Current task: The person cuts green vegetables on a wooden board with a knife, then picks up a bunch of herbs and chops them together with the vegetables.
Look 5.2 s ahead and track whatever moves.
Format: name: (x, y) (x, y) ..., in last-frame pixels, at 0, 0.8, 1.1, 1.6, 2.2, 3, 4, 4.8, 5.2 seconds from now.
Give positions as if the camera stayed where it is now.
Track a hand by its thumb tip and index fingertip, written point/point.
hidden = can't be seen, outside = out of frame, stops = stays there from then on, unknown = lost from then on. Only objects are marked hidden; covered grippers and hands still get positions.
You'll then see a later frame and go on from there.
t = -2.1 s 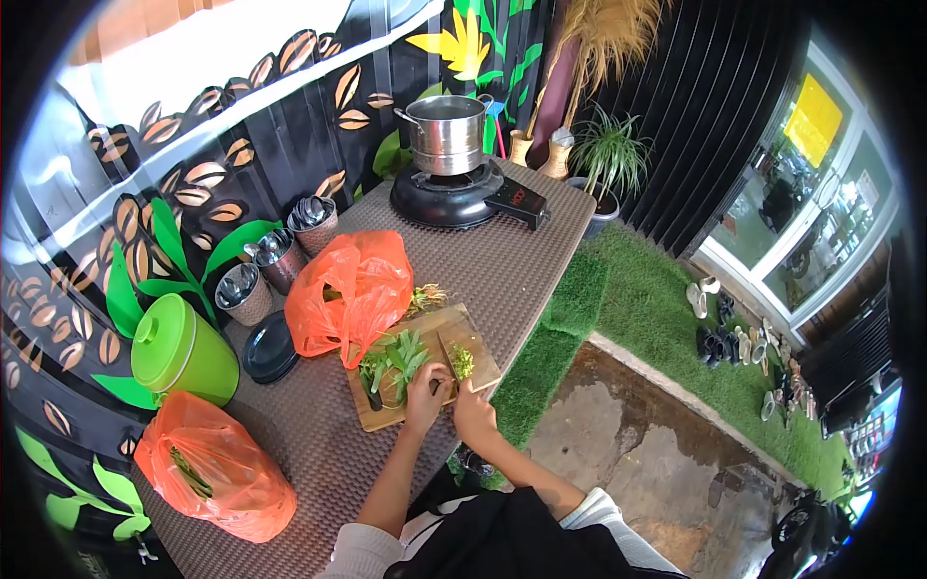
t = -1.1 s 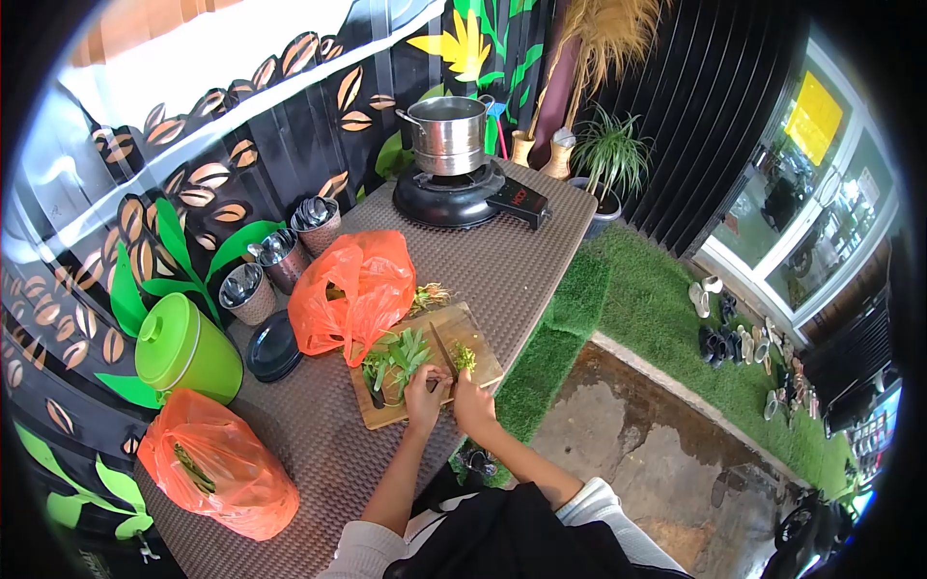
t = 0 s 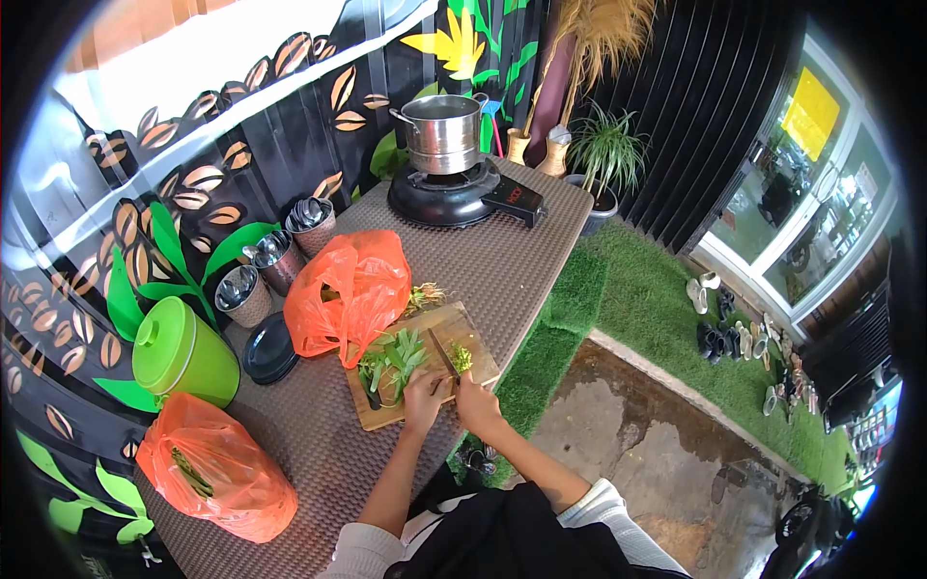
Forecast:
left hand: (444, 378)/(443, 368) (445, 376)/(442, 373) (445, 375)/(439, 374) (442, 378)/(434, 375) (447, 377)/(445, 364) (449, 377)/(442, 372) (419, 371)/(423, 366) (389, 376)/(385, 369) (396, 369)/(396, 361)

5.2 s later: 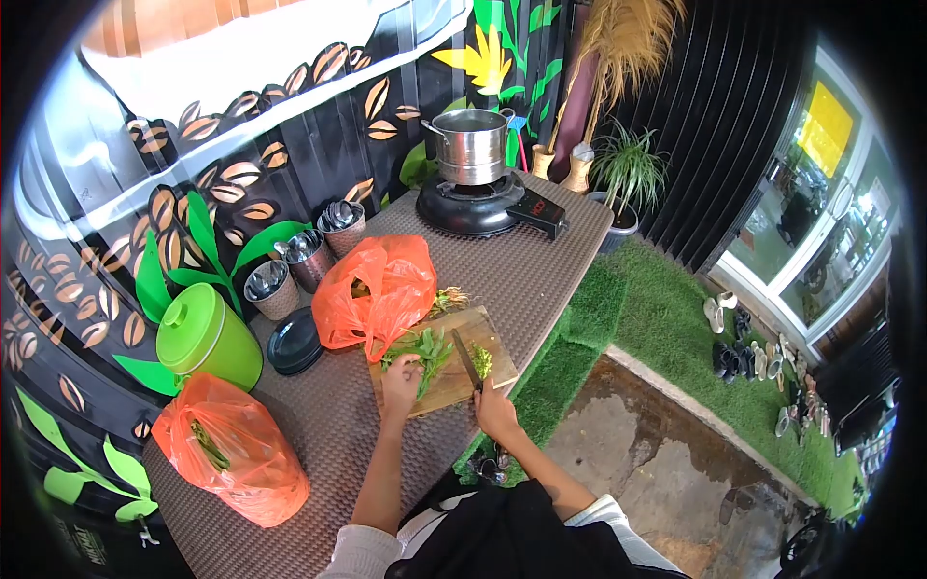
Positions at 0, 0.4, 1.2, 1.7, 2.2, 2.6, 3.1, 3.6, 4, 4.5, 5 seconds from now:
kitchen knife with dark handle: (466, 359) (466, 358) (459, 362) (457, 366) (429, 385) (465, 367) stops
single green leaf: hidden hidden hidden hidden hidden hidden (447, 344) (447, 327) (444, 304) stops
left hand: (419, 364)/(419, 356) (429, 373)/(439, 368) (435, 378)/(438, 376) (431, 369)/(434, 366) (423, 330)/(424, 322) (448, 359)/(450, 356) (454, 368)/(449, 362) (444, 351)/(453, 335) (459, 372)/(452, 363) (450, 371)/(451, 365) (447, 374)/(446, 368)
right hand: (476, 389)/(489, 385) (477, 389)/(489, 384) (468, 391)/(480, 384) (468, 394)/(480, 389) (447, 409)/(457, 401) (474, 394)/(486, 391) (481, 392)/(491, 389) stops

